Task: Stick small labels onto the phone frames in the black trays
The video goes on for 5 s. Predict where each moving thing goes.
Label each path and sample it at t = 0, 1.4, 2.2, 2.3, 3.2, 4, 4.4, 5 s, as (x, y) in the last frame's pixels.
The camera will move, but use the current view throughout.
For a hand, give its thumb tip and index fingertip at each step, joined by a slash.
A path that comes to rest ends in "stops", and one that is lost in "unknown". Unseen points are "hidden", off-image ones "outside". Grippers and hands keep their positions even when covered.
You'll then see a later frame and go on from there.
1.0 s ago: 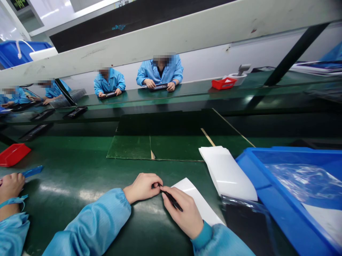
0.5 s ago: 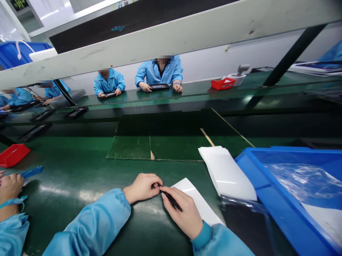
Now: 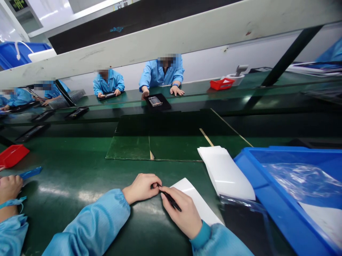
black tweezers: (170, 198) (167, 199) (251, 224) (268, 238) outside outside outside outside
black tray with phone frame: (157, 102) (151, 132) (133, 211) (136, 204) stops
white label backing sheet: (196, 201) (196, 201) (196, 201) (196, 201) (191, 222) (192, 219) stops
small grey label: hidden hidden (225, 242) (225, 242) (225, 242) (225, 242) (220, 255) outside
left hand: (157, 188)/(161, 187) (135, 130)/(133, 131) (154, 173)/(154, 168) (171, 179)/(171, 172) (196, 255)/(209, 233) unknown
right hand: (164, 194)/(159, 189) (163, 194)/(157, 189) (229, 215)/(223, 207) (239, 222)/(235, 215) (231, 255)/(230, 250) (231, 255)/(229, 250) outside/(248, 254) outside

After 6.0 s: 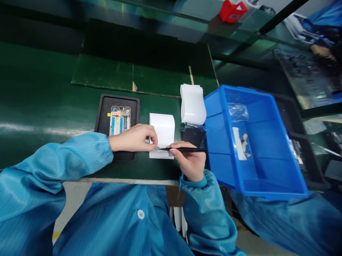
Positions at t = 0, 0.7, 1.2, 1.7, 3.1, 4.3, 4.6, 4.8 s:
black tweezers: (183, 149) (170, 132) (146, 118) (145, 122) stops
black tray with phone frame: (118, 125) (123, 133) (126, 135) stops
small grey label: (159, 149) (146, 134) (126, 120) (121, 120) stops
left hand: (153, 145)/(156, 148) (104, 125)/(104, 114) (117, 128)/(119, 124) (118, 129)/(121, 125) (118, 129)/(120, 126) (119, 130)/(122, 127) (122, 132)/(124, 128) (121, 132)/(124, 129)
right hand: (170, 148)/(171, 147) (159, 131)/(160, 133) (133, 120)/(138, 121) (134, 122)/(137, 123) stops

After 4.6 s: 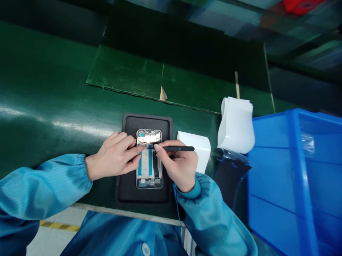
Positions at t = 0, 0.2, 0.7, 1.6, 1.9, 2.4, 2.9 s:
black tweezers: (172, 148) (171, 148) (175, 148) (177, 147) (177, 147) (186, 147) (193, 145)
left hand: (140, 154)/(142, 148) (139, 154)/(142, 148) (139, 157)/(146, 149) (138, 156)/(142, 145) (140, 159)/(146, 154) (128, 145)/(129, 144) (115, 139)/(121, 135)
right hand: (157, 145)/(159, 146) (157, 145)/(159, 146) (161, 145)/(162, 146) (161, 144)/(164, 144) (162, 144)/(164, 144) (172, 140)/(174, 142) (180, 139)/(180, 138)

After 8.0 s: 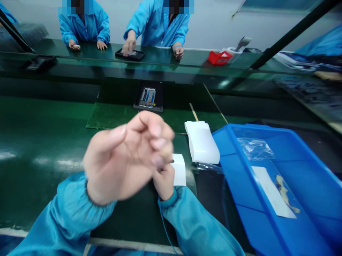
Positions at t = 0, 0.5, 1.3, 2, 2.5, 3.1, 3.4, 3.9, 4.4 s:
black tweezers: (166, 162) (154, 162) (229, 176) (218, 211) (214, 214) (215, 215) (216, 216) (225, 224) (214, 217)
black tray with phone frame: (149, 97) (149, 97) (131, 127) (129, 181) (127, 174) stops
small grey label: hidden hidden (186, 207) (186, 207) (186, 207) (186, 207) (186, 207) (191, 214) (183, 208)
left hand: (130, 104)/(132, 132) (136, 105)/(132, 105) (112, 113)/(111, 111) (150, 150)/(156, 150) (176, 198)/(179, 194) (177, 199)/(179, 195) (177, 200)/(178, 196) (188, 214)/(188, 210) (177, 203)/(180, 208)
right hand: (149, 159)/(150, 161) (147, 160)/(147, 162) (215, 168)/(209, 168) (202, 207)/(200, 203) (199, 209)/(197, 206) (198, 209)/(197, 205) (200, 209)/(199, 207) (205, 217)/(206, 215) (196, 211)/(197, 208)

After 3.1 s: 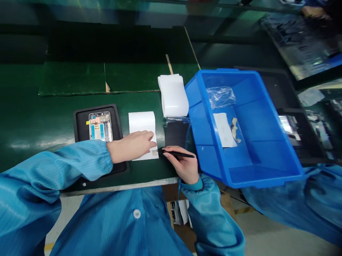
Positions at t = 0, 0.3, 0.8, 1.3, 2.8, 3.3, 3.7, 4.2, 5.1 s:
black tweezers: (177, 154) (178, 154) (182, 157) (174, 154) (116, 119) stops
small grey label: (155, 153) (155, 153) (157, 156) (151, 154) (99, 126) stops
left hand: (149, 149)/(152, 146) (149, 150)/(151, 147) (155, 157)/(156, 154) (146, 151)/(148, 154) (92, 134)/(95, 128) stops
right hand: (165, 152)/(165, 150) (166, 153)/(166, 151) (168, 156)/(169, 154) (161, 154)/(162, 151) (106, 121)/(110, 121) stops

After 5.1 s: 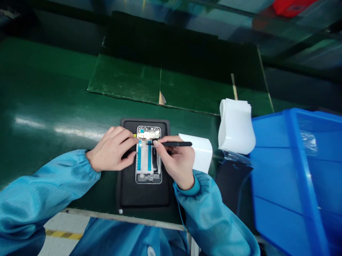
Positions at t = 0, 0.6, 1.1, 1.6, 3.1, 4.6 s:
black tweezers: (170, 144) (169, 143) (170, 144) (174, 143) (194, 153) (306, 229)
black tray with phone frame: (145, 163) (145, 163) (145, 163) (145, 163) (44, 138) outside
black tray with phone frame: hidden hidden (188, 57) (188, 57) (188, 57) (135, 170)
left hand: (134, 151)/(138, 142) (136, 153)/(143, 142) (136, 153)/(142, 143) (136, 154)/(145, 142) (48, 86)/(51, 66) (158, 119)/(154, 116)
right hand: (156, 141)/(159, 142) (156, 142)/(158, 142) (156, 142)/(158, 142) (159, 141)/(162, 140) (187, 151)/(184, 150) (265, 206)/(273, 206)

